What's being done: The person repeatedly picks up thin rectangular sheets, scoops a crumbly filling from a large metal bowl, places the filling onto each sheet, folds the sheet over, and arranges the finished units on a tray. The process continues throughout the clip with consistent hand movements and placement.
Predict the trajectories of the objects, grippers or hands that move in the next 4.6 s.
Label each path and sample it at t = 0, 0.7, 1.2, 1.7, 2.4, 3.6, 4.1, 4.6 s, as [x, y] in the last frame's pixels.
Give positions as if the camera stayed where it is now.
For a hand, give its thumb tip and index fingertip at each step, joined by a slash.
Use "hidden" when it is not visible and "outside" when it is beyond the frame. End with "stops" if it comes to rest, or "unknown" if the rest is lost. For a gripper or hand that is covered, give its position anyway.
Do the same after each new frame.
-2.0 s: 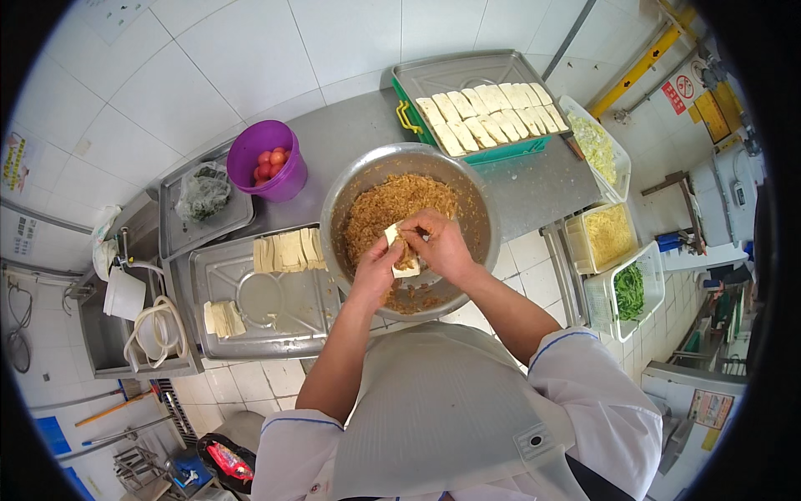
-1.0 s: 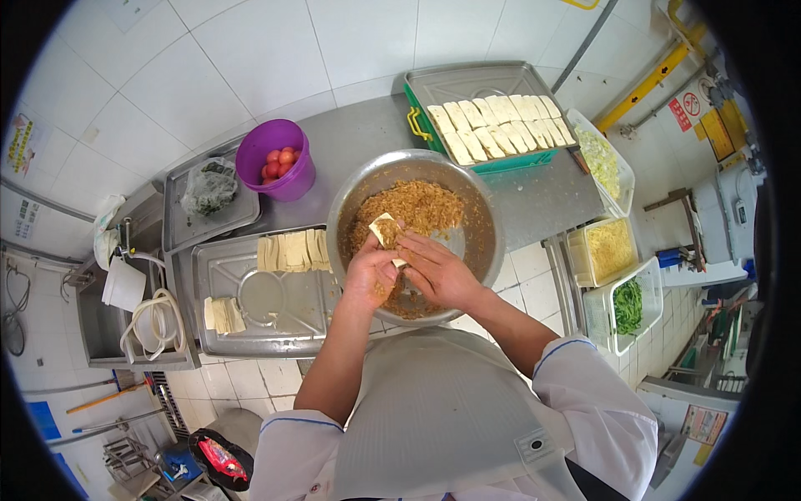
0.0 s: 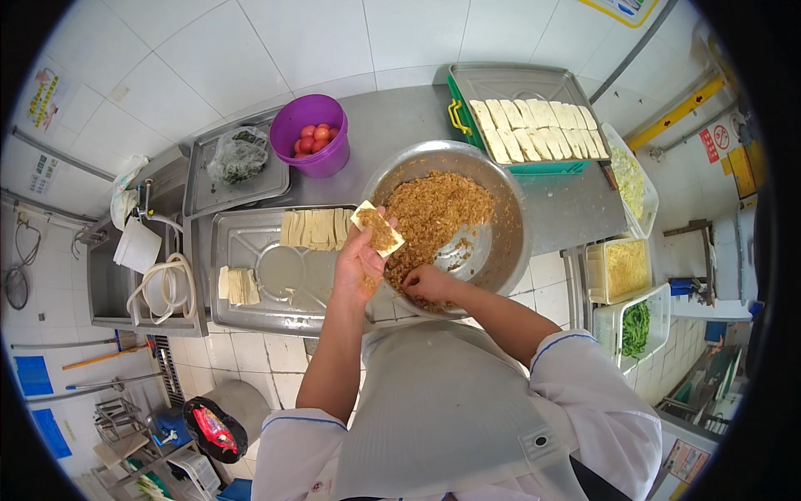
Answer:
rectangular tofu slice: [377, 229] [393, 230] [405, 237] [408, 250] [389, 229] [398, 230] [366, 237] [365, 243]
left hand: [368, 228]/[369, 208] [401, 234]/[399, 212] [403, 234]/[407, 219] [400, 230]/[411, 225] [379, 229]/[384, 206] [362, 229]/[403, 215] [324, 235]/[357, 217] [336, 238]/[359, 224]
right hand: [405, 290]/[406, 287] [413, 241]/[412, 236] [415, 241]/[420, 238] [414, 232]/[417, 232] [406, 257]/[415, 224] [396, 261]/[412, 209] [423, 246]/[426, 237] [427, 253]/[426, 247]

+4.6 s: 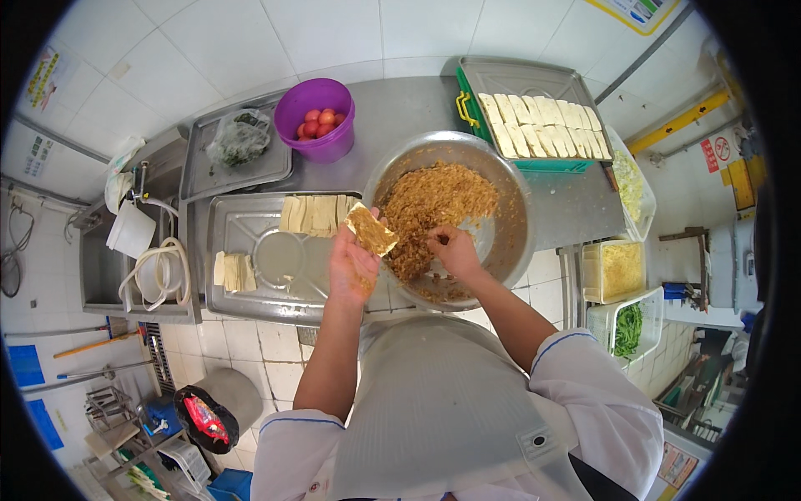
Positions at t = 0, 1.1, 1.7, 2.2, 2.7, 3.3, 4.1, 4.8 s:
rectangular tofu slice: [370, 230] [407, 247] [397, 224] [389, 225] [367, 245] [277, 285] [259, 269] [256, 267]
left hand: [341, 224]/[365, 211] [388, 230]/[405, 222] [352, 225]/[397, 206] [368, 222]/[383, 204] [343, 242]/[355, 223] [260, 288]/[270, 273] [245, 270]/[257, 257] [242, 267]/[254, 254]
right hand: [430, 244]/[429, 237] [414, 230]/[413, 220] [400, 244]/[413, 204] [425, 234]/[420, 225] [437, 223]/[434, 225] [303, 201]/[311, 195] [308, 189]/[317, 185] [319, 187]/[332, 190]

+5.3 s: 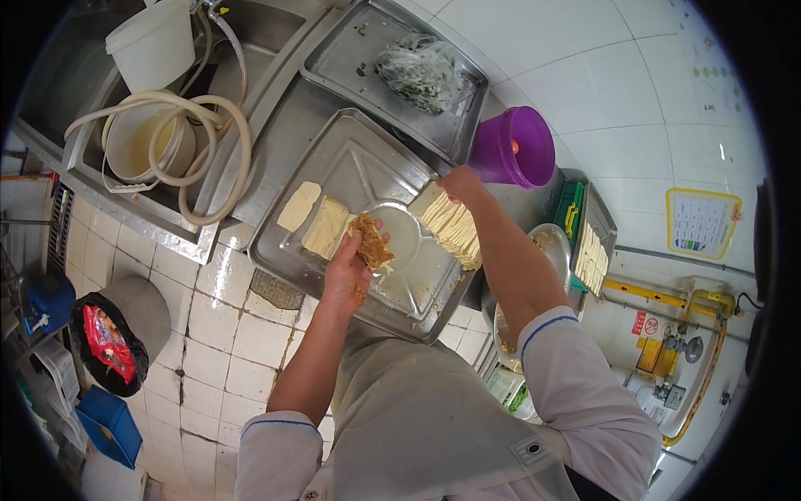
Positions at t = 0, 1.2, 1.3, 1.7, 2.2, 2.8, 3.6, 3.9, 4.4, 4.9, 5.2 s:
rectangular tofu slice: hidden [370, 237] [369, 234] [366, 213] hidden hidden hidden hidden hidden hidden hidden
rectangular tofu slice: [425, 198] [419, 194] [416, 194] [430, 186] [478, 265] [540, 344] [579, 287] [588, 224] [577, 198] [570, 199] [587, 206]
right hand: [436, 184]/[450, 194] [420, 188]/[427, 182] [416, 189]/[422, 184] [433, 186]/[434, 179] [478, 251]/[474, 236] [547, 321]/[536, 311] [579, 274]/[572, 267] [587, 220]/[581, 209] [575, 192]/[570, 181] [566, 198]/[565, 188] [583, 203]/[586, 192]

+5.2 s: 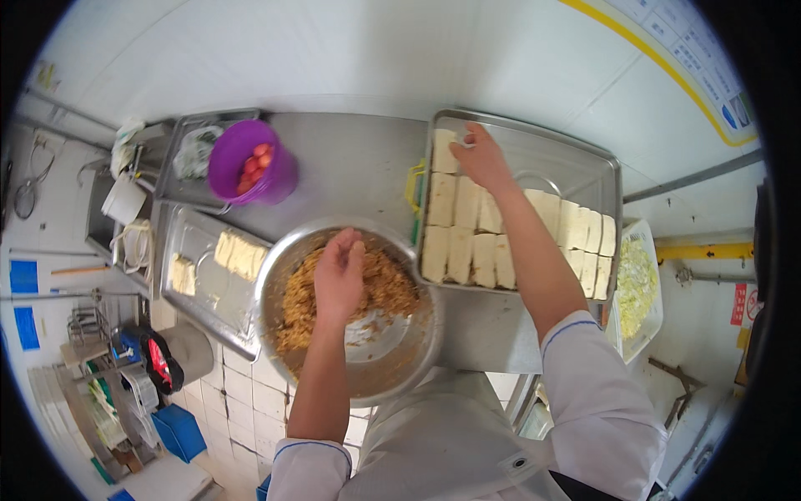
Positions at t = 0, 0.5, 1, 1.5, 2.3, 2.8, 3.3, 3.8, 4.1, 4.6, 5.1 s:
rectangular tofu slice: hidden hidden hidden hidden [242, 238] [210, 250] [229, 295] [281, 323] [285, 331] [275, 325] [245, 310]
left hand: [359, 246]/[353, 233] [268, 365]/[262, 351] [216, 331]/[218, 322] [227, 259]/[229, 251] [242, 240]/[243, 229] [204, 247]/[213, 237] [210, 285]/[231, 277] [270, 313]/[288, 305] [281, 328]/[294, 314] [268, 326]/[281, 307] [229, 305]/[247, 288]
right hand: [452, 148]/[467, 127] [328, 308]/[330, 288] [252, 270]/[256, 256] [247, 237]/[251, 223] [241, 247]/[251, 233] [377, 307]/[384, 299] [328, 327]/[335, 323] [292, 342]/[294, 329] [291, 343]/[290, 332] [308, 345]/[310, 336] [313, 335]/[321, 329]

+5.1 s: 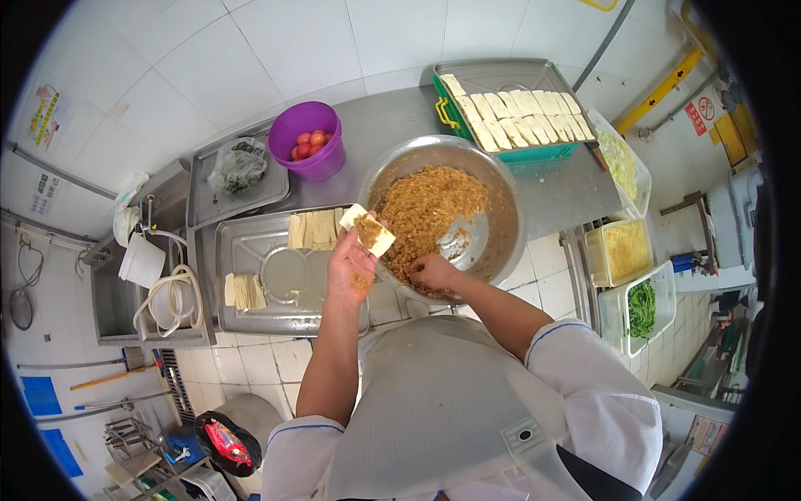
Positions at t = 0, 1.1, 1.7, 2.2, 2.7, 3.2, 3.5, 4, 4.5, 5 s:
rectangular tofu slice: [367, 230] [381, 228] [394, 234] [404, 242] [404, 239] [403, 234] [398, 222] [387, 219] [387, 222] [374, 230]
left hand: [352, 227]/[360, 212] [383, 232]/[379, 213] [391, 230]/[391, 217] [395, 230]/[400, 222] [382, 219]/[402, 217] [374, 218]/[400, 215] [355, 215]/[395, 206] [345, 217]/[389, 204] [339, 217]/[381, 201] [326, 225]/[368, 207]
right hand: [411, 276]/[413, 272] [401, 237]/[397, 224] [403, 231]/[404, 224] [406, 219]/[408, 216] [398, 220]/[403, 199] [402, 212]/[402, 201] [391, 238]/[404, 197] [391, 260]/[394, 206] [403, 236]/[401, 207] [405, 219]/[392, 217]

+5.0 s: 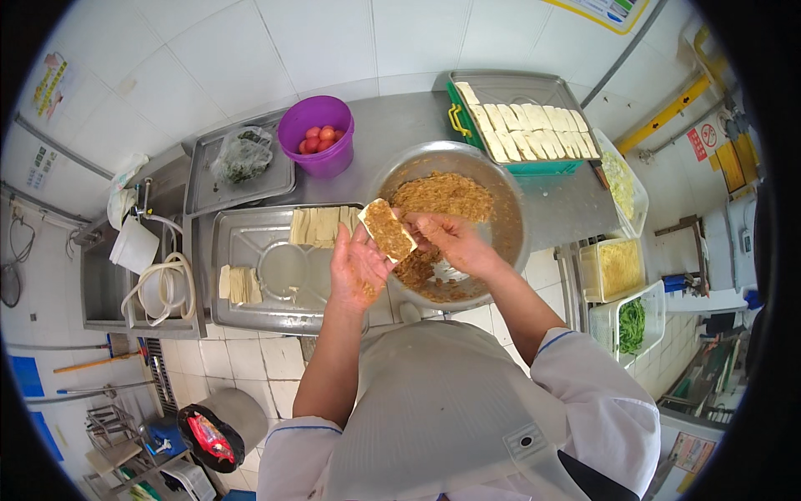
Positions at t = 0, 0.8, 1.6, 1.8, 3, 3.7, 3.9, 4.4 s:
rectangular tofu slice: [387, 230] [274, 289] [258, 275] [262, 272] hidden hidden hidden hidden
rectangular tofu slice: hidden [314, 225] [319, 227] [315, 224] [408, 239] [495, 191] [497, 133] [464, 106]
left hand: [338, 222]/[382, 207] [250, 292]/[270, 275] [241, 274]/[259, 262] [245, 270]/[264, 259] [414, 245]/[413, 217] [496, 202]/[473, 179] [475, 186]/[447, 175] [436, 204]/[415, 206]
right hand: [420, 222]/[404, 219] [315, 214]/[320, 209] [316, 215]/[325, 209] [312, 219]/[319, 212] [410, 229]/[424, 201] [497, 182]/[486, 178] [499, 123]/[488, 123] [462, 98]/[461, 92]

